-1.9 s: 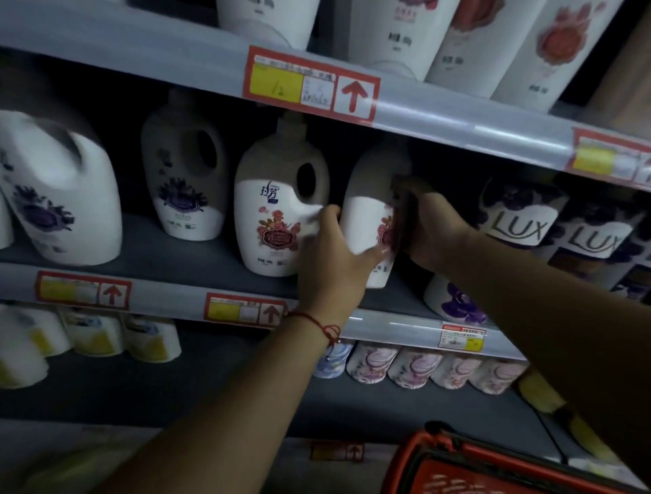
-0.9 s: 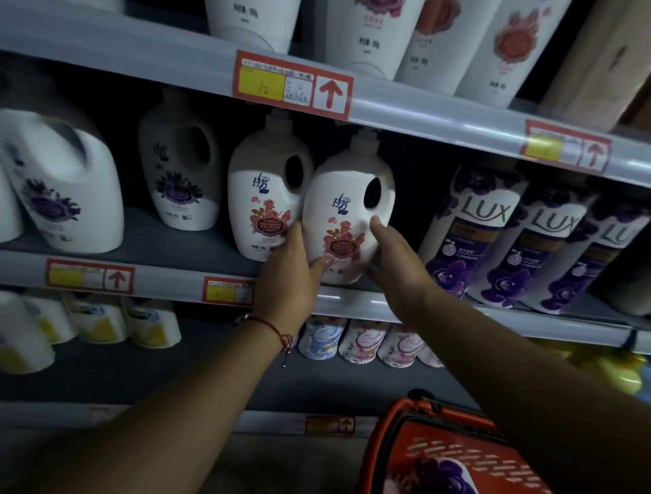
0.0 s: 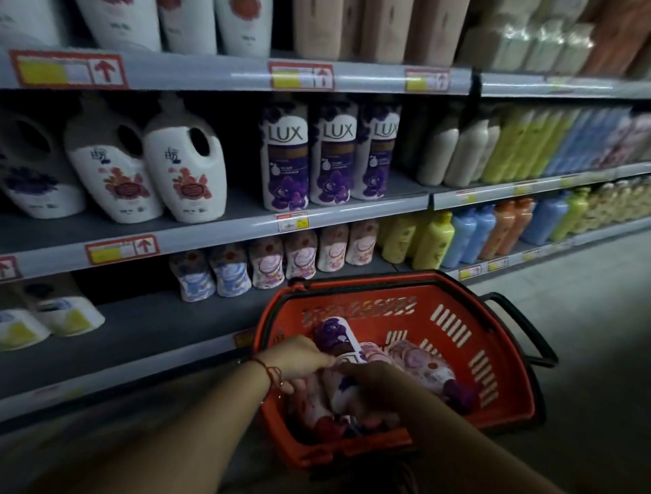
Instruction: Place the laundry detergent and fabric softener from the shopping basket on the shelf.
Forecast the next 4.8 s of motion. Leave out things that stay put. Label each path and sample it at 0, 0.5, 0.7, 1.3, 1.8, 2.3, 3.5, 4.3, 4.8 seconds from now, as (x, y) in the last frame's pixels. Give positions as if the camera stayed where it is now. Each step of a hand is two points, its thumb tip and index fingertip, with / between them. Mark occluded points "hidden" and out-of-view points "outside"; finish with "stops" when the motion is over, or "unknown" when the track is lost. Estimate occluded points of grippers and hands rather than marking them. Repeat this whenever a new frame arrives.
purple LUX pump bottle: (341, 356) (354, 350) (379, 333) (414, 237) (461, 260) (452, 193) (410, 139) (403, 137) (401, 138)
left hand: (337, 359)/(326, 368) (340, 314)/(328, 325) (353, 280)/(339, 309) (368, 238)/(377, 245) (456, 264)/(422, 270) (454, 206)/(433, 200) (432, 173)/(390, 153) (421, 184)/(381, 157) (415, 179)/(378, 153)
right hand: (331, 374)/(350, 392) (352, 352)/(363, 373) (392, 324)/(393, 346) (526, 214)/(463, 229) (460, 240)/(446, 245) (445, 185)/(438, 194) (406, 164)/(406, 142) (409, 177)/(400, 167) (407, 177)/(397, 165)

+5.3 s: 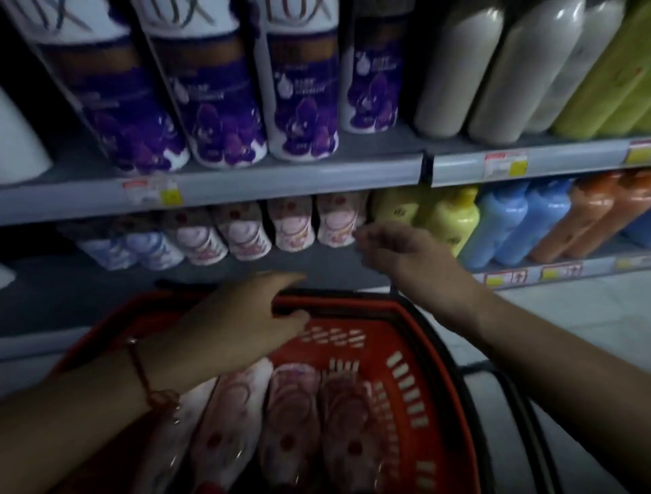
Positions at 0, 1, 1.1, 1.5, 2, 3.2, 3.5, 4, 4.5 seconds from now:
pink floral bottle with pink pump: (230, 423) (232, 406) (220, 411) (169, 433) (120, 387) (294, 258) (294, 251) (310, 242) (312, 241)
left hand: (315, 317)/(313, 275) (229, 397)/(219, 404) (224, 395)/(215, 405) (147, 357)/(179, 360) (79, 323)/(116, 348) (282, 273)/(283, 255) (302, 256)/(297, 253) (315, 244)/(312, 237) (318, 238)/(315, 238)

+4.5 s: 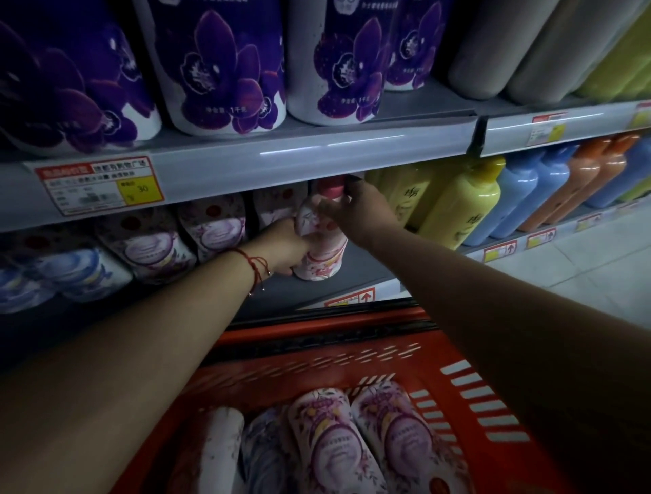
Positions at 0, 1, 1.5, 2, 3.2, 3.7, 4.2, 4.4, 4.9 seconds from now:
pink floral bottle with pink pump: (216, 450) outside outside outside outside (119, 357) (129, 288) (184, 269) (248, 252)
left hand: (332, 232)/(325, 233) outside outside outside outside/(178, 445) unknown
right hand: (314, 196)/(326, 185) outside/(285, 473) outside outside unknown

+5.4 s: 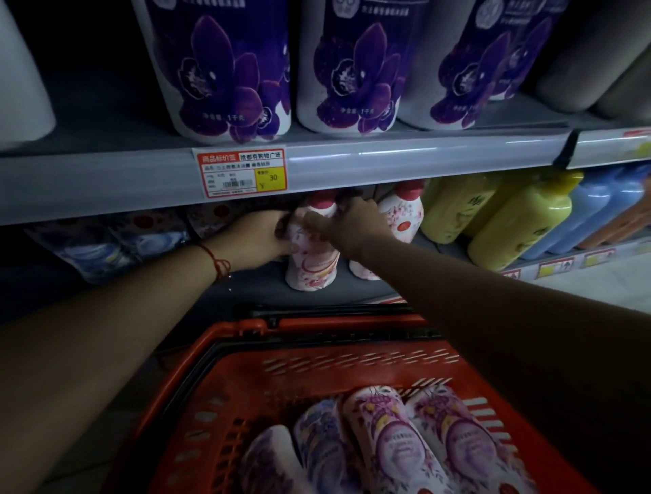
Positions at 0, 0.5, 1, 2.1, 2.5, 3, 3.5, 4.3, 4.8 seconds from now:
purple floral bottle with purple pump: (395, 445) (395, 445) (395, 445) (416, 425) (245, 371) (128, 366) (90, 315) (217, 261) (237, 264)
left hand: (297, 248)/(305, 228) (313, 247)/(297, 236) (388, 391)/(361, 386) (321, 445)/(352, 471) outside/(91, 401) outside outside/(39, 323) (231, 297)/(201, 255) (240, 292)/(228, 258)
right hand: (296, 207)/(330, 216) (298, 218)/(330, 208) (421, 399)/(431, 390) unknown

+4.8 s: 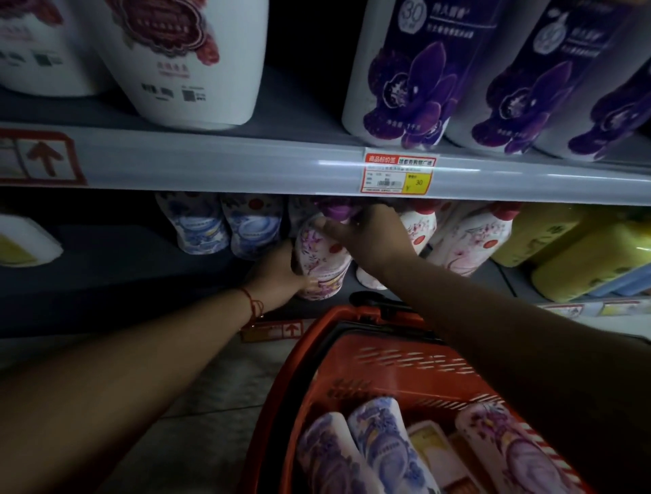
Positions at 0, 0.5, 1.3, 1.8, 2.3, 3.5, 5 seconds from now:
purple floral bottle with purple pump: (323, 255) (329, 250) (330, 243) stops
purple floral bottle with purple pump: (511, 450) (511, 450) (509, 464) (525, 489) outside (195, 304) (250, 254)
left hand: (323, 281)/(309, 248) (319, 275)/(306, 272) (399, 451)/(397, 442) (390, 466)/(388, 465) (359, 489)/outside (144, 346)/(176, 301) (256, 287)/(255, 251)
right hand: (318, 217)/(333, 217) (355, 251)/(370, 217) outside outside unknown

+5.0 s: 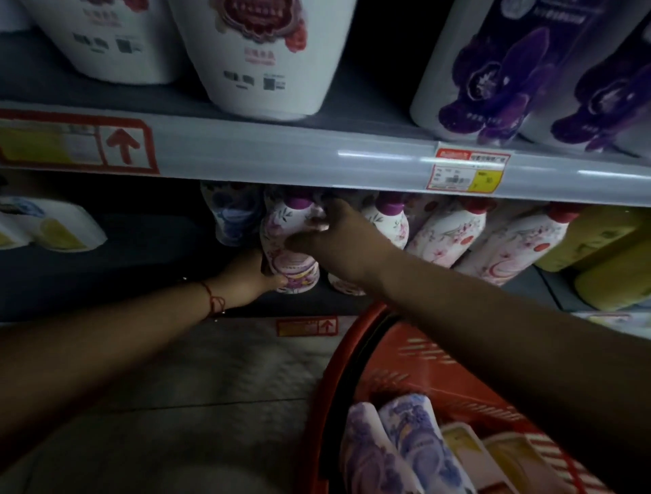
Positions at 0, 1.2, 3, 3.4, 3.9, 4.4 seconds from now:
blue floral bottle with blue pump: (422, 446) (405, 472) (175, 364) (195, 275) (224, 237) (226, 240)
left hand: (294, 282)/(292, 245) outside outside/(71, 484) (148, 317)/(166, 288) (210, 264)/(203, 238) (194, 266)/(189, 238)
right hand: (283, 242)/(307, 212) outside (71, 338)/(180, 295) (115, 236)/(172, 230) (162, 235)/(185, 216) (162, 233)/(210, 206)

